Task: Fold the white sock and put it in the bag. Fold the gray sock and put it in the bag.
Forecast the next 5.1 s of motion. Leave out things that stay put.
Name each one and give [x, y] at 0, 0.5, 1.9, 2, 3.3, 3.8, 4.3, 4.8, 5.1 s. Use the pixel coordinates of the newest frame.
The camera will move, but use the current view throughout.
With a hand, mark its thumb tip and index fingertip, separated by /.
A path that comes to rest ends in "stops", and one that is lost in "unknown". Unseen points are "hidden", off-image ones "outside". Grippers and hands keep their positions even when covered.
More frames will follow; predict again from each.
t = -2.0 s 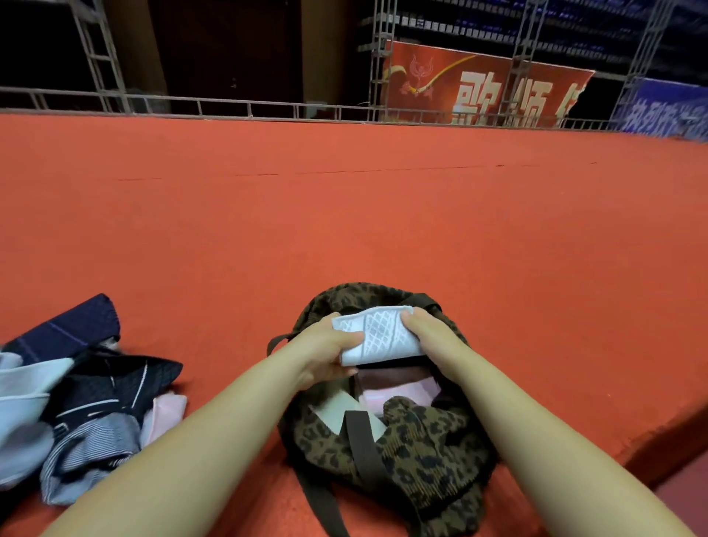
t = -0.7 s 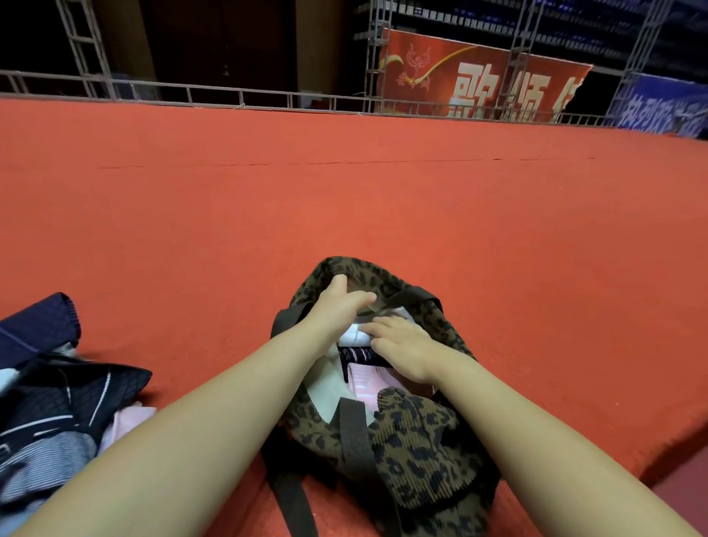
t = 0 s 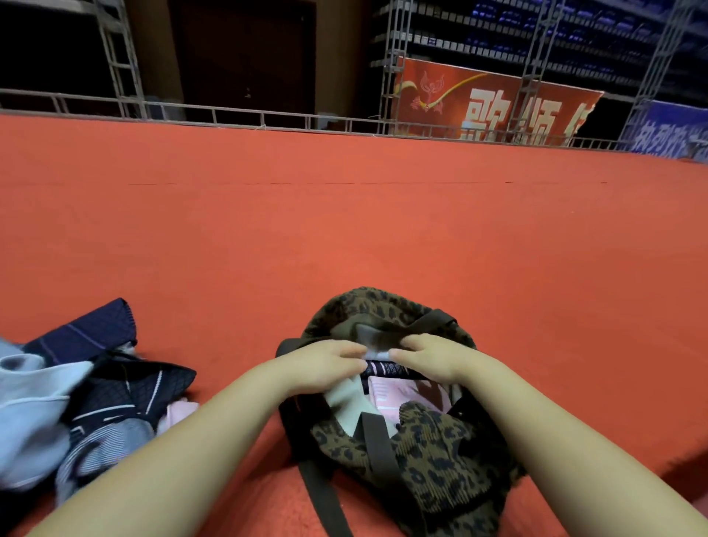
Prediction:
dark gray sock with white lines: [124, 415] [124, 415] outside outside outside outside outside outside outside
left hand: [363, 362]/[369, 350] outside/[167, 527] outside outside outside outside outside outside outside
right hand: [389, 349]/[399, 355] [229, 467]/[224, 466] outside outside outside outside outside outside outside

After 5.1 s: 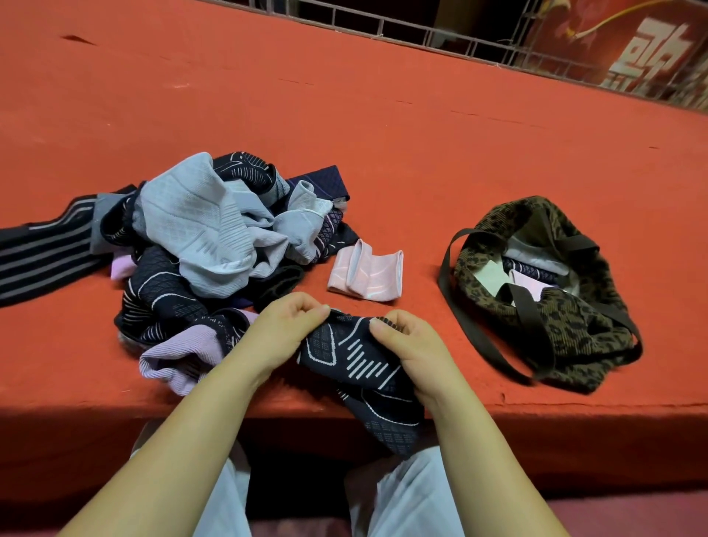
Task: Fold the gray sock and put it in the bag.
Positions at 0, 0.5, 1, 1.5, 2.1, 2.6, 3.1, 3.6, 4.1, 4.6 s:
dark gray sock with white lines: [365, 363] [364, 360] [373, 385] [394, 350] [374, 349] [370, 349] [399, 204] [366, 361] [366, 357] [366, 353]
left hand: [337, 309]/[327, 318] [302, 269]/[308, 279] [337, 301]/[355, 317] [335, 265]/[344, 276] [343, 309]/[351, 301] [356, 322]/[367, 326] [386, 191]/[391, 174] [357, 356]/[365, 343] [346, 398]/[354, 343] [351, 352]/[347, 347]
right hand: [365, 323]/[380, 336] [380, 319]/[389, 335] [378, 342]/[396, 349] [420, 311]/[429, 327] [405, 302]/[391, 305] [399, 345]/[384, 314] [437, 184]/[431, 195] [390, 330]/[399, 347] [384, 320]/[398, 326] [384, 381]/[381, 365]

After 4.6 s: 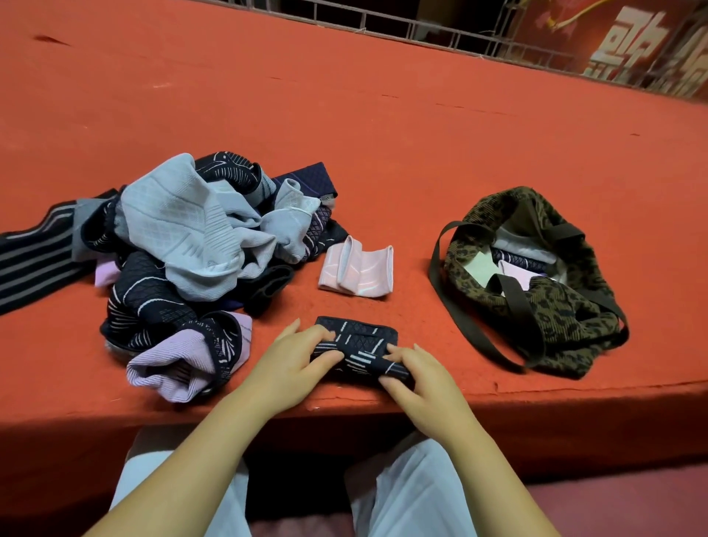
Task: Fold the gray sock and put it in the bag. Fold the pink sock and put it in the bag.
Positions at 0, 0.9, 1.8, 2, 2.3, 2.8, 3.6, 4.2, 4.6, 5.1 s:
dark gray sock with white lines: [358, 350] [359, 363] [598, 269] [564, 250] [532, 275] [534, 274] stops
pink sock: [356, 268] [356, 268] [356, 268] [356, 268] [356, 268] [356, 268] [366, 270] [368, 260] [377, 282] [380, 269]
left hand: [343, 349]/[340, 345] [350, 348]/[325, 345] [563, 250]/[543, 251] [542, 225]/[518, 229] [526, 261]/[499, 264] [531, 260]/[509, 263] [359, 278]/[344, 271] [349, 261]/[339, 267] [372, 181]/[371, 182] [364, 233]/[361, 232]
right hand: [378, 377]/[374, 361] [375, 344]/[399, 363] [628, 270]/[617, 276] [586, 248]/[580, 257] [547, 265]/[549, 281] [542, 271]/[558, 277] [400, 290]/[408, 292] [414, 276]/[420, 269] [405, 172]/[401, 181] [415, 246]/[422, 251]

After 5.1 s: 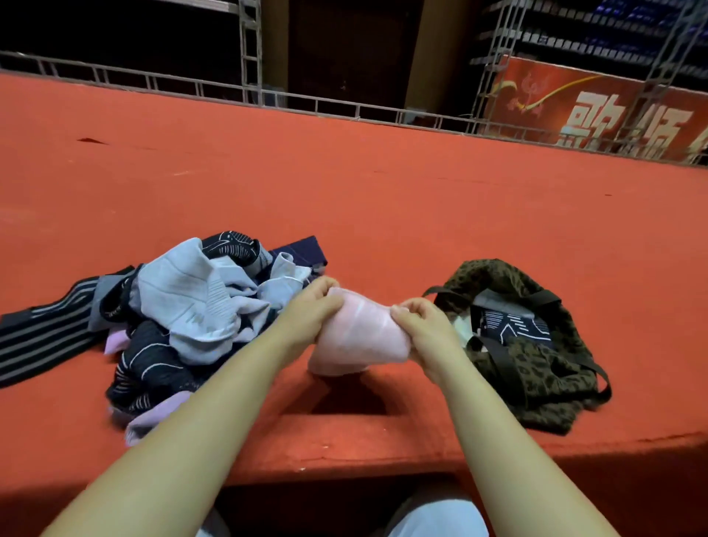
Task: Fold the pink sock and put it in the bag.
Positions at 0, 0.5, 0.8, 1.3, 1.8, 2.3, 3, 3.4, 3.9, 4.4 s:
pink sock: [360, 332] [354, 416] [351, 407] [344, 404] [344, 405] [346, 419] [347, 427] [382, 409] [497, 356] [505, 305]
left hand: [341, 302]/[339, 300] [323, 402]/[325, 393] [325, 402]/[303, 364] [324, 415]/[324, 395] [333, 455]/[337, 411] [314, 414]/[318, 415] [329, 419]/[317, 403] [372, 395]/[366, 385] [487, 334]/[484, 328] [503, 283]/[481, 269]
right hand: [390, 310]/[396, 315] [376, 382]/[384, 384] [368, 365]/[375, 364] [371, 390]/[373, 378] [366, 428]/[365, 423] [367, 396]/[371, 395] [352, 424]/[377, 426] [395, 397]/[403, 392] [535, 345]/[544, 326] [522, 302]/[514, 299]

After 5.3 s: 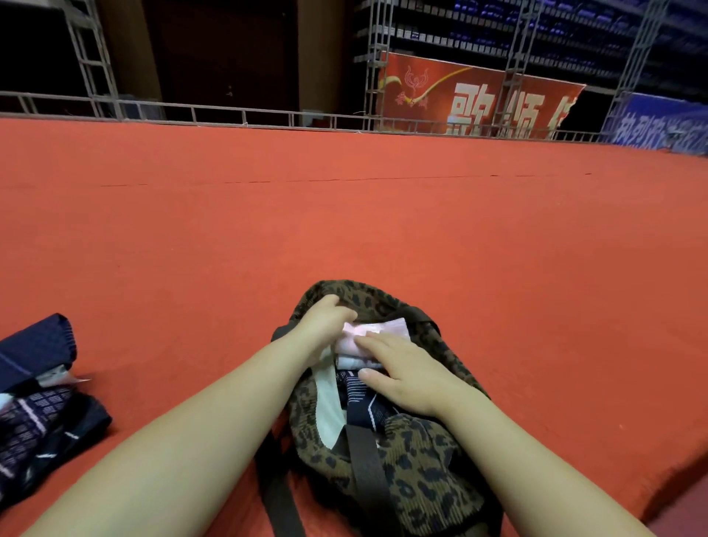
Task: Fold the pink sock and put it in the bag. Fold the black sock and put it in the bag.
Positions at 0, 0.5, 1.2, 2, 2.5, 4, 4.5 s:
pink sock: [373, 337] [355, 343] [370, 343] stops
left hand: [354, 313]/[352, 313] [346, 339]/[352, 345] outside unknown
right hand: [360, 370]/[356, 347] [368, 349]/[368, 356] outside outside outside outside unknown

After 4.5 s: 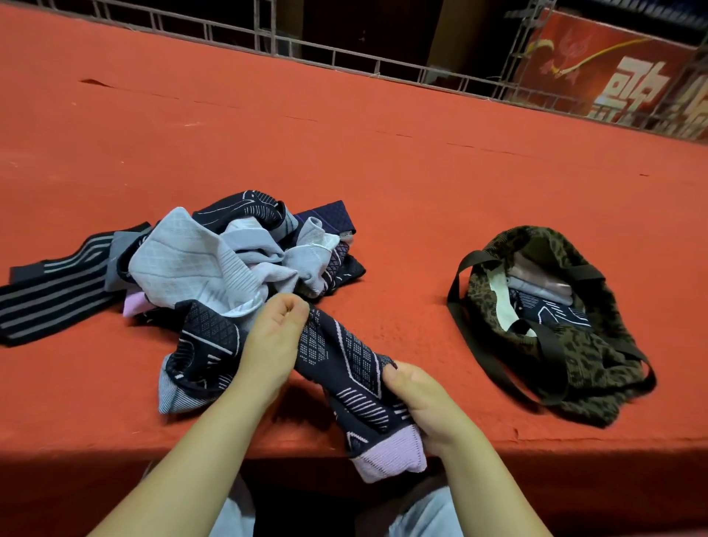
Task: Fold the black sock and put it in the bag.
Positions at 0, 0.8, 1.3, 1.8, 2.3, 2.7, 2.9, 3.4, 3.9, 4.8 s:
black sock with lilac lining: [356, 390] [376, 376] [345, 387] [366, 375] [363, 427] [375, 423] [378, 423] [354, 442] [370, 458] [332, 483]
left hand: [305, 299]/[308, 314] [347, 376]/[342, 376] [336, 355]/[335, 354] [357, 370]/[362, 358] [358, 378]/[365, 363] [325, 330]/[336, 342] [320, 320]/[327, 342] [352, 341]/[348, 359] [328, 326]/[327, 337] [386, 347]/[414, 341]
right hand: [375, 372]/[350, 375] [393, 347]/[398, 352] [350, 371]/[347, 368] [381, 321]/[364, 357] [401, 330]/[329, 354] [363, 360]/[347, 387] [377, 358]/[367, 379] [363, 363]/[353, 340] [399, 329]/[389, 347] [402, 350]/[412, 363]

